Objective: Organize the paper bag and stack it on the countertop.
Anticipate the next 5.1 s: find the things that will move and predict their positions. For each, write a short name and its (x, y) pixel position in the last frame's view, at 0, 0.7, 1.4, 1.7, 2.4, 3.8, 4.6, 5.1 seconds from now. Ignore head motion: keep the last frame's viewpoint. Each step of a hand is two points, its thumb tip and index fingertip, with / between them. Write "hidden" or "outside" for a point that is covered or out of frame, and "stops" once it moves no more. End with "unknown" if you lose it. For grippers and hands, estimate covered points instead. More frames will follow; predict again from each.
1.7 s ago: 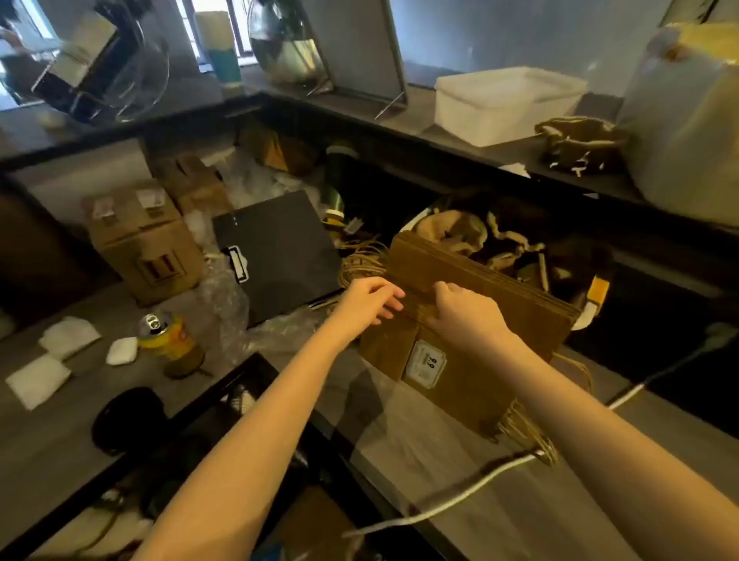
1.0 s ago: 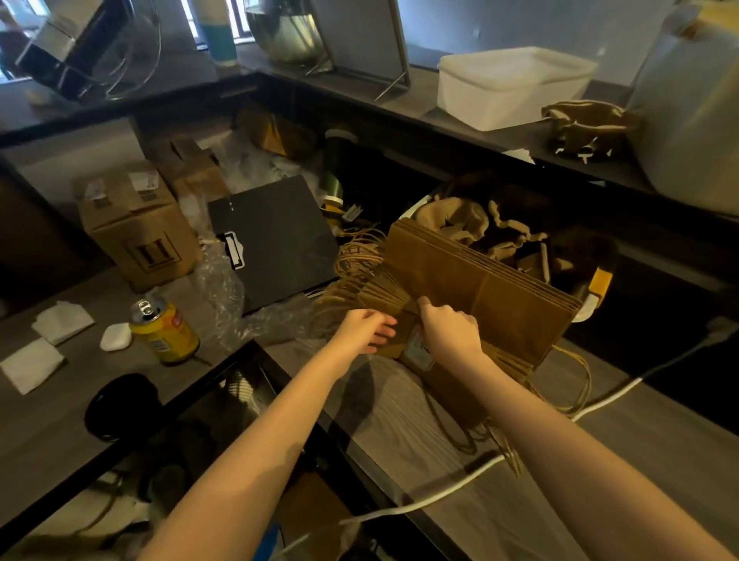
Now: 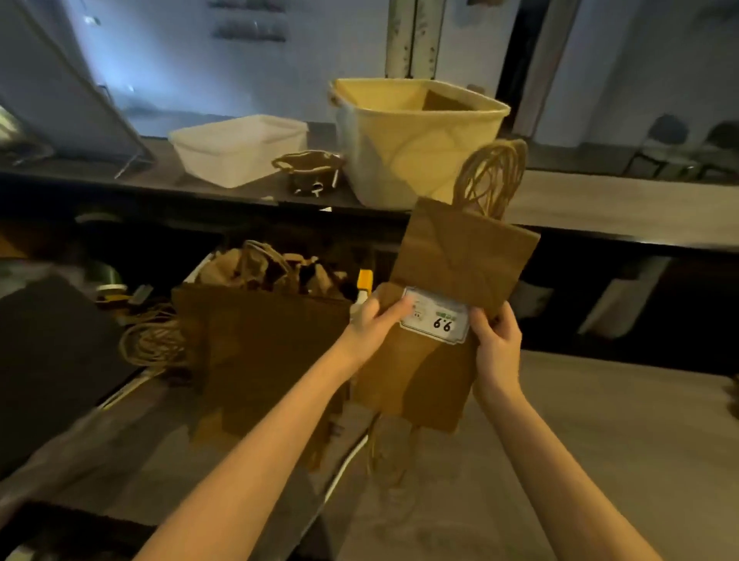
stack of small brown paper bags with labels: (441, 315) (475, 395) (483, 409) (486, 404) (488, 394) (472, 404) (494, 404) (493, 393)
left hand: (409, 298)/(415, 296) (453, 371)/(439, 371) (445, 380)/(431, 376) (457, 376)/(443, 366) (469, 332)/(482, 328) (432, 377)/(431, 363) (436, 370)/(434, 360) (462, 371)/(455, 369)
right hand: (470, 306)/(470, 293) (496, 374)/(493, 378) (510, 391)/(527, 396) (515, 383)/(519, 387) (556, 341)/(586, 326) (491, 385)/(495, 400) (525, 385)/(522, 395) (524, 375)/(522, 384)

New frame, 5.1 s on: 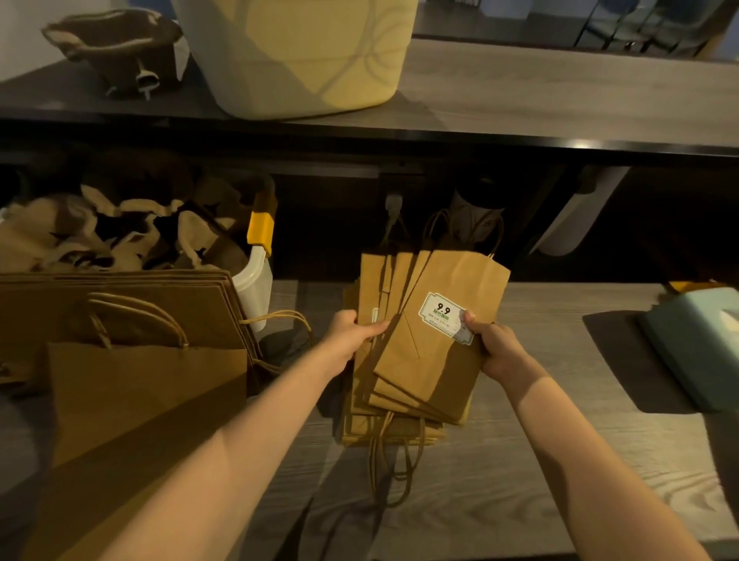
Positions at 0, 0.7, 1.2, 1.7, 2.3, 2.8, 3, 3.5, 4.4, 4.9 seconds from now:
stack of small brown paper bags with labels: (425, 341) (436, 336) (469, 320) (478, 324) (459, 336) (465, 330) (437, 338) (411, 343) (426, 356) (437, 350)
left hand: (388, 324)/(381, 320) (375, 297)/(371, 310) (380, 268)/(396, 268) (405, 278)/(410, 267) (379, 337)/(390, 360) (363, 306)/(365, 291) (386, 300)/(387, 288) (354, 325)/(344, 315) (366, 342)/(377, 323) (356, 353)/(339, 330)
right hand: (458, 316)/(455, 322) (470, 313)/(464, 316) (505, 290)/(504, 295) (518, 297)/(520, 298) (504, 318)/(503, 317) (507, 312)/(505, 321) (471, 311)/(463, 317) (436, 307)/(442, 316) (450, 333)/(449, 342) (463, 326)/(461, 330)

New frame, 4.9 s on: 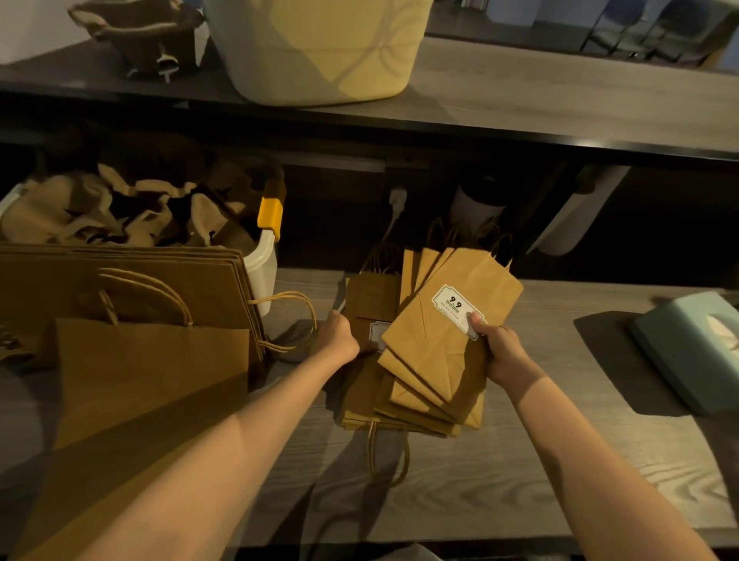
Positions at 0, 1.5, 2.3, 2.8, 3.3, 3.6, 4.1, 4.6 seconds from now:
stack of small brown paper bags with labels: (436, 341) (424, 343) (401, 401) (420, 345) (398, 348) (397, 356) (444, 302) (406, 318)
left hand: (358, 341)/(342, 319) (329, 250)/(325, 239) (420, 266)/(429, 256) (394, 291)/(391, 284) (376, 319)/(344, 313) (379, 334)/(360, 324) (404, 298)/(381, 258) (395, 341)/(351, 272)
right hand: (463, 317)/(461, 323) (446, 324)/(452, 321) (429, 279)/(438, 253) (454, 314)/(463, 316) (421, 318)/(448, 319) (407, 323)/(419, 330) (449, 296)/(483, 279) (414, 325)/(455, 284)

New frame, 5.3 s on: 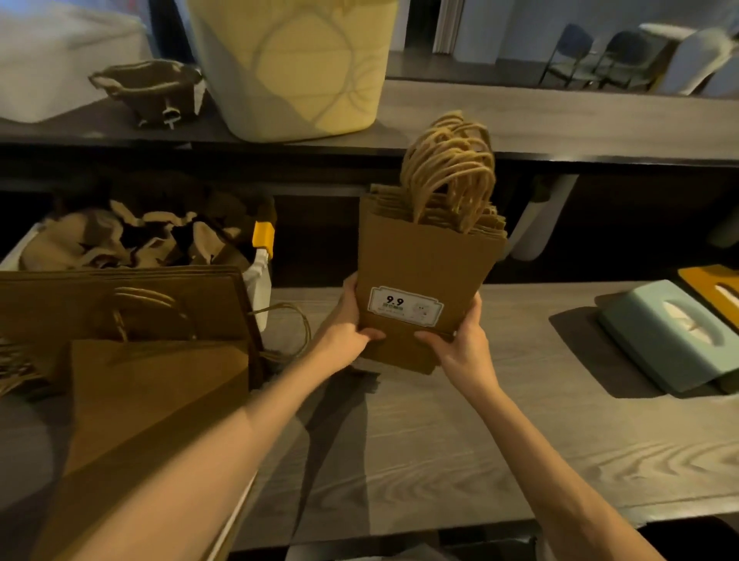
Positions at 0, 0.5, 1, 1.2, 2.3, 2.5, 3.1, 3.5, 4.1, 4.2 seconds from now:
stack of small brown paper bags with labels: (421, 287) (476, 147) (442, 127) (440, 133) (432, 110) (432, 100) (427, 96) stops
single large brown paper bag: (150, 430) (150, 430) (150, 430) (150, 430) (150, 430) (150, 430) (150, 430) (150, 430) (169, 445) (172, 440)
left hand: (386, 329)/(359, 270) (445, 180)/(420, 118) (435, 93)/(406, 100) (430, 104)/(411, 110) (422, 137)/(412, 93) (416, 122)/(406, 94) (183, 255)/(198, 253) (75, 333)/(102, 329) (63, 347)/(72, 340) (71, 345)/(65, 328)
right hand: (416, 331)/(460, 276) (484, 176)/(512, 135) (473, 86)/(477, 110) (491, 87)/(490, 106) (488, 105)/(485, 107) (497, 76)/(492, 62) (240, 222)/(222, 218) (143, 314)/(134, 295) (155, 288)/(169, 274) (144, 287)/(157, 277)

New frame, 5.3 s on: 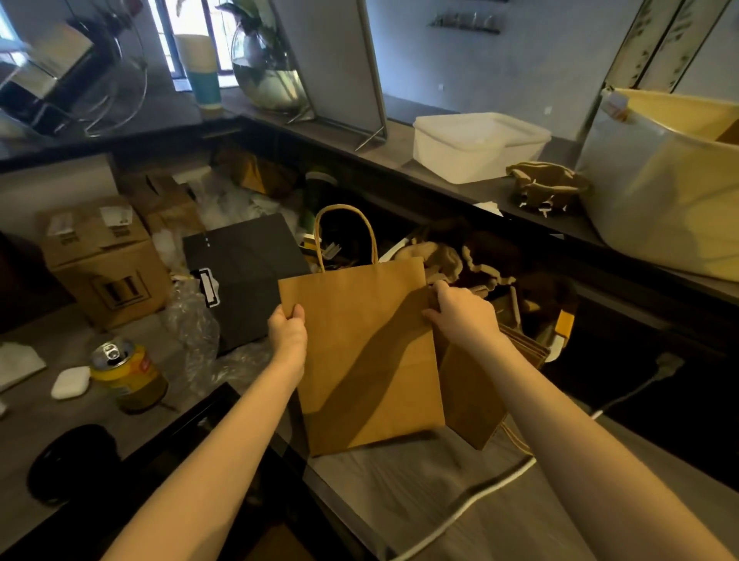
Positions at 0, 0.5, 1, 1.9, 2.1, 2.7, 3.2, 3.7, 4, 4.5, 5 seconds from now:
stack of large brown paper bags: (479, 376) (537, 363) outside outside outside outside outside (660, 549) (673, 557) (669, 541) (675, 549)
single large brown paper bag: (364, 353) (418, 355) (595, 438) (594, 499) (606, 506) (636, 553) (639, 553) (653, 546) outside (662, 535) (679, 539)
left hand: (295, 305)/(301, 300) (342, 304)/(340, 295) (540, 336)/(531, 326) (587, 386)/(582, 391) (597, 395)/(589, 399) (624, 465)/(600, 438) (582, 493)/(564, 468) (598, 493)/(571, 465) (580, 469)/(570, 465) (582, 451)/(580, 446) (571, 451)/(580, 434)
right hand: (423, 305)/(434, 291) (505, 279)/(507, 259) outside (731, 546)/outside outside/(738, 560) outside outside outside outside outside outside

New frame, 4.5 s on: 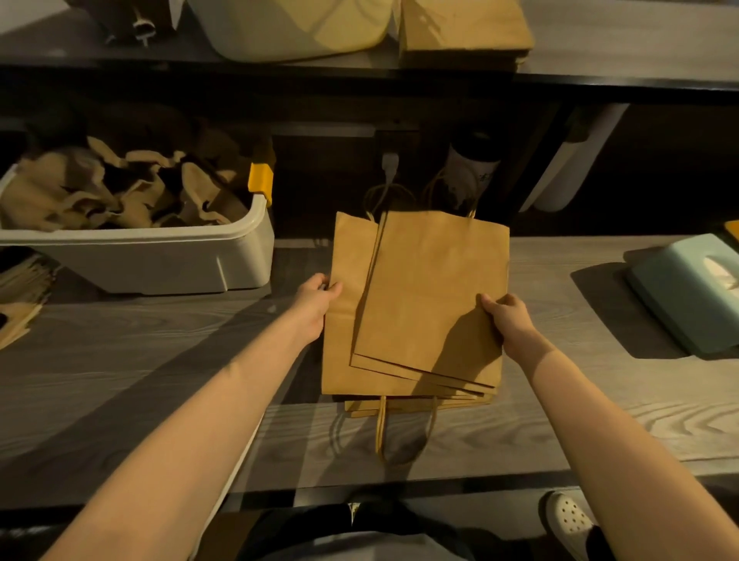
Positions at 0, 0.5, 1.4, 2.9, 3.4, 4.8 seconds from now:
stack of large brown paper bags: (421, 307) (426, 310) (417, 328) (414, 316) (405, 322) (414, 253)
left hand: (342, 286)/(343, 281) (334, 292)/(336, 272) (304, 204)/(315, 174) (352, 284)/(343, 276) (365, 292)/(350, 294) (352, 283)/(324, 241)
right hand: (478, 293)/(487, 297) (488, 293)/(493, 293) (462, 285)/(478, 283) (460, 303)/(477, 301) (441, 294)/(460, 305) (452, 284)/(480, 256)

